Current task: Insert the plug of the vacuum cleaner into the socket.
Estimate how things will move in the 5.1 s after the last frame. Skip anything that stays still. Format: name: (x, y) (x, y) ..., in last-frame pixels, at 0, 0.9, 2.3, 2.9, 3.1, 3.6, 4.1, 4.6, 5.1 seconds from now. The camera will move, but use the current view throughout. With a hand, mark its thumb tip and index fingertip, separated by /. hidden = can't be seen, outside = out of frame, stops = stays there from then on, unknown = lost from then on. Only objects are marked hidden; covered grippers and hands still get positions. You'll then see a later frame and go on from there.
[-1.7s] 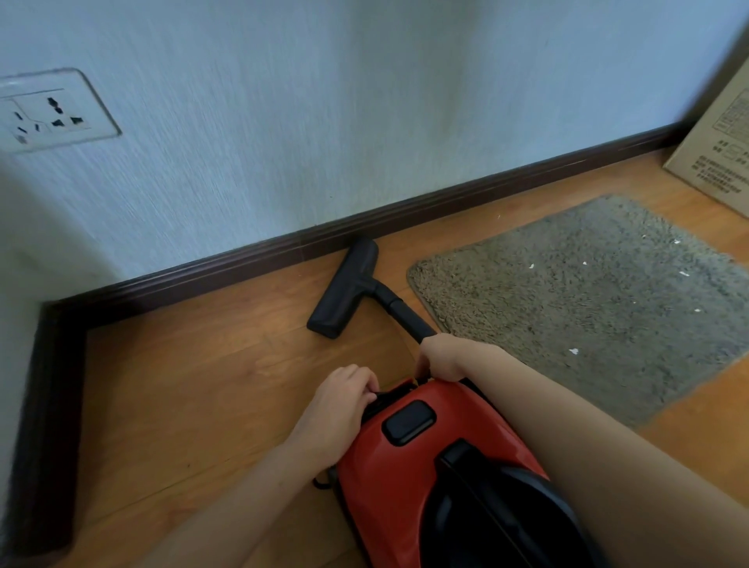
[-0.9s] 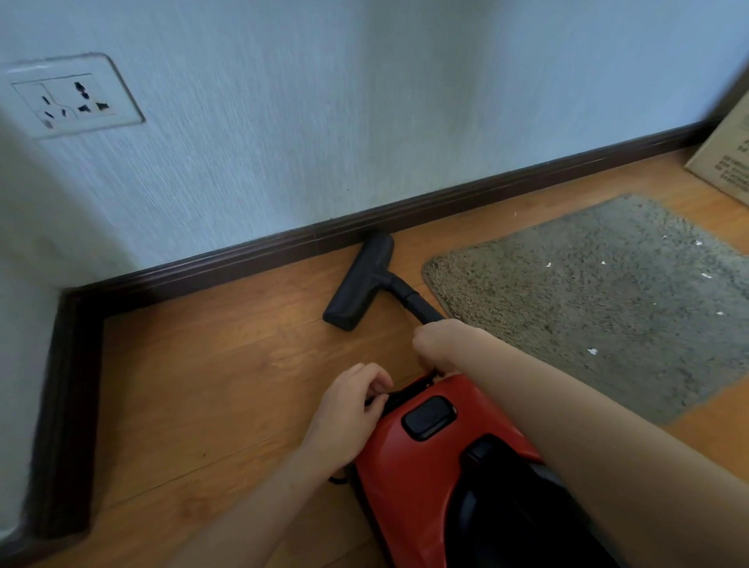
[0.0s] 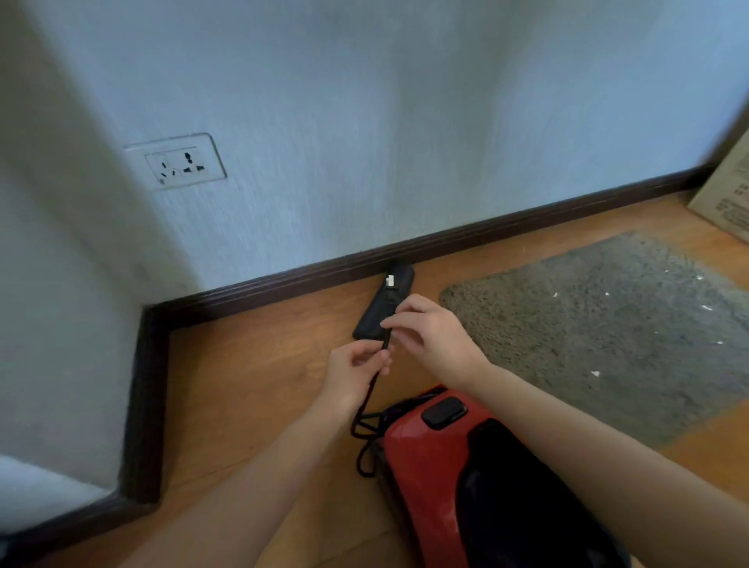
black power plug with cord: (390, 294) (246, 297) (427, 272) (410, 209) (356, 175) (253, 177) (204, 179) (178, 181) (185, 178)
left hand: (386, 351)/(393, 346) (254, 361)/(267, 358) (366, 350)/(369, 350) (359, 316)/(362, 305) (337, 303)/(345, 299) (284, 253)/(291, 271) (231, 225)/(247, 239) (195, 228)/(204, 226) (213, 222)/(213, 220)
right hand: (395, 330)/(383, 322) (236, 316)/(246, 309) (416, 281)/(416, 280) (397, 222)/(403, 219) (343, 189)/(347, 187) (248, 188)/(250, 190) (208, 195)/(209, 203) (181, 189)/(189, 208) (196, 190)/(205, 204)

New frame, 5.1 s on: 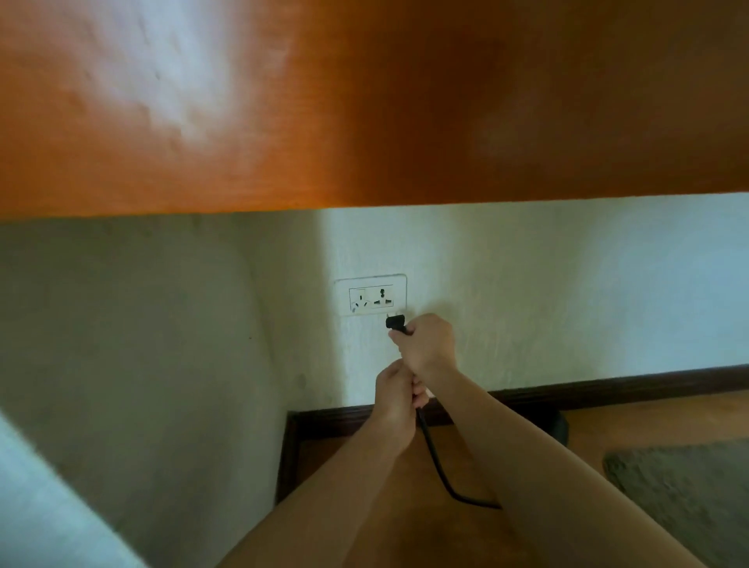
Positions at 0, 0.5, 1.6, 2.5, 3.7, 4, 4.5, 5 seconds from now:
black power plug with cord: (396, 322) (387, 315) (383, 307) stops
left hand: (414, 368)/(423, 372) (400, 362)/(402, 352) (388, 353)/(392, 344) (380, 344)/(387, 338) (378, 348)/(383, 340) (385, 344)/(392, 337) (388, 318)/(393, 327) (384, 325)/(388, 334)
right hand: (395, 329)/(408, 348) (388, 321)/(397, 333) (384, 312)/(392, 323) (386, 311)/(390, 316) (384, 310)/(390, 315) (378, 306)/(379, 315) (380, 314)/(377, 319) (383, 309)/(376, 317)

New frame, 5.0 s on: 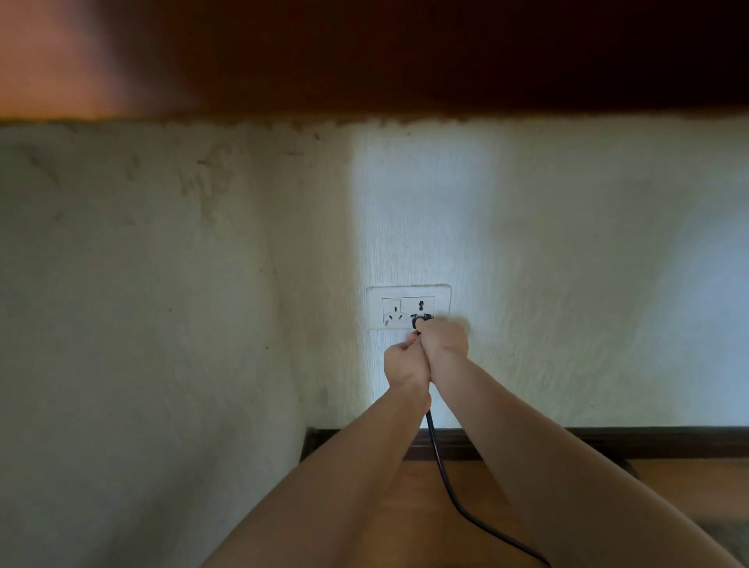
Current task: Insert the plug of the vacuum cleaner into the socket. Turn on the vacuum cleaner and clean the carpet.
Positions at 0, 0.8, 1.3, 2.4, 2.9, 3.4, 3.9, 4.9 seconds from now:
left hand: (421, 343)/(427, 355) (423, 331)/(430, 337) (423, 337)/(430, 346) (416, 343)/(422, 348) (419, 334)/(429, 339) (425, 328)/(438, 337) (401, 364)/(412, 360) (602, 501)/(637, 517)
right hand: (421, 324)/(412, 333) (418, 321)/(414, 326) (418, 324)/(413, 328) (409, 328)/(414, 336) (417, 326)/(411, 330) (422, 324)/(407, 342) (454, 369)/(445, 368) (684, 514)/(653, 498)

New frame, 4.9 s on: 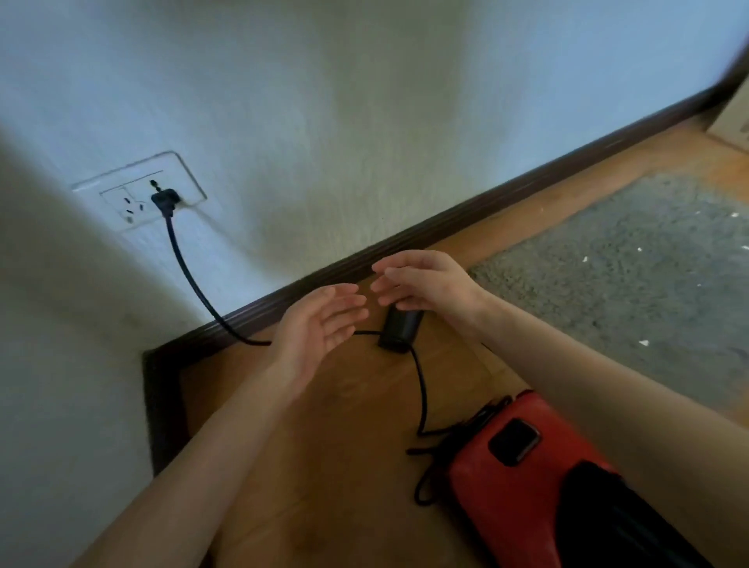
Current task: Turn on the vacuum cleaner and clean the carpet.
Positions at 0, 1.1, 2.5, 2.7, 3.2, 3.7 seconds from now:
black vacuum wand with floor nozzle: (400, 328) (400, 328) (400, 328) (400, 328) (400, 328) (533, 429)
left hand: (336, 289)/(361, 288) (604, 245)/(664, 255) (667, 465)/(679, 451) (644, 460)/(648, 446) (642, 416)/(662, 403) (588, 389)/(610, 377)
right hand: (384, 271)/(370, 270) outside outside outside/(743, 405) outside/(710, 435) (704, 529)/(694, 488)

